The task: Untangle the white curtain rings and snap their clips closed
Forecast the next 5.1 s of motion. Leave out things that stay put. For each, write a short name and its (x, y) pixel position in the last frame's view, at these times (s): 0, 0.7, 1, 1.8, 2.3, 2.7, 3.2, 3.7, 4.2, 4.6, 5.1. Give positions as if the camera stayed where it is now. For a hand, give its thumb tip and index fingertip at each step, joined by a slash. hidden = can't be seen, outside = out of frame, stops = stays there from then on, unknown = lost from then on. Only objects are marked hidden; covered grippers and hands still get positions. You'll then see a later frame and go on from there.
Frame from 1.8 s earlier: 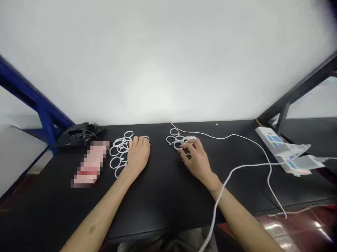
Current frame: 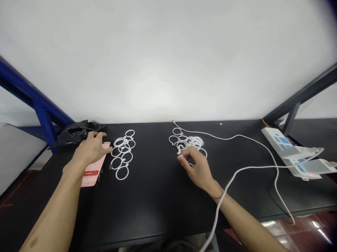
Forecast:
white curtain ring: (182, 152) (197, 137) (198, 137) hidden hidden hidden hidden hidden hidden hidden hidden
white curtain ring: (130, 144) hidden hidden (144, 150) (169, 176) (172, 162) (193, 140) hidden hidden hidden hidden
white curtain ring: (130, 134) (130, 134) (130, 134) (130, 134) (130, 134) (130, 134) (131, 136) (160, 152) (172, 166) (170, 172) (169, 170)
left hand: (112, 145)/(105, 135) (131, 140)/(130, 137) (141, 145)/(141, 136) (143, 145)/(143, 146) (171, 168)/(166, 178) (169, 161)/(170, 160) (138, 141)/(135, 137) (158, 155)/(161, 155) (170, 169)/(172, 168) (171, 170)/(167, 180) (171, 168)/(168, 180)
right hand: (180, 156)/(184, 161) (197, 143)/(194, 141) (199, 141)/(196, 138) (177, 159)/(174, 155) (170, 175)/(172, 178) (175, 161)/(177, 166) (192, 144)/(191, 139) (178, 156)/(176, 150) (172, 162)/(171, 167) (173, 169)/(173, 178) (170, 169)/(170, 179)

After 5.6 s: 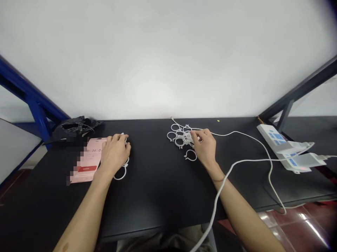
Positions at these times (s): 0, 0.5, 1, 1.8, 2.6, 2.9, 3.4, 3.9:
white curtain ring: hidden (129, 137) (167, 153) (171, 153) hidden hidden hidden hidden
white curtain ring: hidden hidden (129, 150) (129, 150) (156, 154) (168, 161) (168, 159) (187, 142)
left hand: (128, 141)/(128, 136) (136, 142)/(135, 142) (166, 159)/(165, 151) (160, 149)/(162, 145) (157, 149)/(154, 150) (167, 155)/(164, 160) (167, 159)/(171, 166) (128, 147)/(132, 144)
right hand: (192, 132)/(191, 134) (190, 140)/(188, 139) (173, 152)/(170, 154) (175, 151)/(175, 158) (182, 146)/(178, 143) (170, 157)/(169, 165) (173, 157)/(175, 167) (186, 145)/(185, 143)

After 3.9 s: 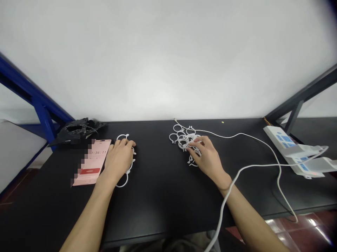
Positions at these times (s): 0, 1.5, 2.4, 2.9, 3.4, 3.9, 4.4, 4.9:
white curtain ring: hidden (171, 174) (191, 147) hidden hidden hidden hidden hidden
white curtain ring: (126, 165) (126, 165) (145, 154) (170, 167) (173, 173) (196, 142) hidden hidden
white curtain ring: (122, 139) (122, 139) (122, 139) (122, 139) (122, 139) (123, 138) (143, 144) (172, 168)
left hand: (131, 149)/(134, 146) (168, 161)/(164, 183) (144, 149)/(142, 152) (169, 163)/(165, 164) (170, 168)/(170, 183) (132, 144)/(130, 138) (143, 146)/(146, 143) (170, 171)/(169, 174)
right hand: (190, 148)/(189, 145) (174, 175)/(175, 180) (189, 148)/(187, 145) (173, 163)/(173, 168) (174, 173)/(178, 180) (192, 144)/(190, 142) (191, 147)/(189, 143) (172, 169)/(173, 173)

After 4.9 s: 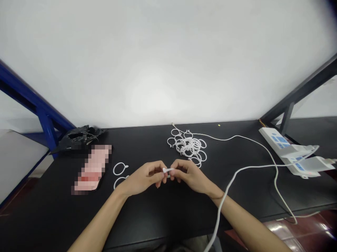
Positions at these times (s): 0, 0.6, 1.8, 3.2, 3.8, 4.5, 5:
white curtain ring: (168, 171) (175, 159) hidden hidden hidden hidden hidden
white curtain ring: (119, 169) (119, 169) (126, 165) (166, 184) (179, 161) (193, 143) hidden
white curtain ring: (120, 184) (120, 184) (120, 184) (120, 184) (128, 179) (136, 174) (170, 164)
left hand: (168, 174)/(166, 177) (158, 163)/(163, 153) (124, 159)/(127, 159) (163, 170)/(158, 191) (156, 162)/(161, 155) (135, 167)/(133, 171) (169, 163)/(166, 165)
right hand: (169, 172)/(170, 176) (178, 162)/(181, 171) (174, 161)/(172, 159) (173, 184)/(172, 191) (180, 161)/(178, 168) (192, 145)/(186, 140) (170, 164)/(171, 170)

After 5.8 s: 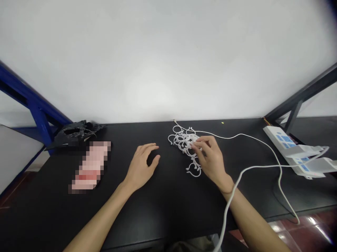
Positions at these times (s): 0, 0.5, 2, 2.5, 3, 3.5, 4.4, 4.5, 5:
white curtain ring: hidden hidden hidden hidden hidden hidden (190, 149) (178, 154) (169, 165)
left hand: (159, 155)/(159, 148) (157, 160)/(156, 150) (157, 161)/(156, 150) (157, 161)/(156, 151) (157, 161)/(156, 151) (157, 161)/(157, 151) (161, 161)/(161, 153) (166, 163)/(166, 154) (171, 171)/(171, 153)
right hand: (194, 147)/(191, 146) (198, 144)/(195, 140) (169, 174)/(169, 170) (169, 174)/(169, 170) (169, 174)/(169, 170) (169, 174)/(169, 170) (191, 149)/(187, 147) (184, 157)/(180, 154) (172, 171)/(173, 173)

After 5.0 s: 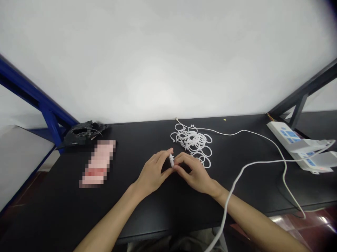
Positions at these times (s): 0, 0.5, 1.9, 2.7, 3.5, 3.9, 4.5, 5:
white curtain ring: (172, 160) (171, 162) (169, 164) (140, 144) (135, 144) stops
white curtain ring: hidden hidden hidden hidden (182, 153) (172, 160) (173, 160) (170, 159)
left hand: (174, 167)/(174, 150) (173, 167)/(173, 150) (174, 169)/(175, 155) (146, 144)/(144, 134) (171, 162)/(172, 149) (174, 166)/(175, 152) (173, 167)/(174, 152) (171, 165)/(173, 151)
right hand: (175, 167)/(176, 168) (179, 162)/(176, 153) (178, 163)/(175, 162) (189, 148)/(191, 144) (185, 153)/(185, 153) (178, 159)/(177, 159) (181, 157)/(175, 153) (179, 159)/(175, 155)

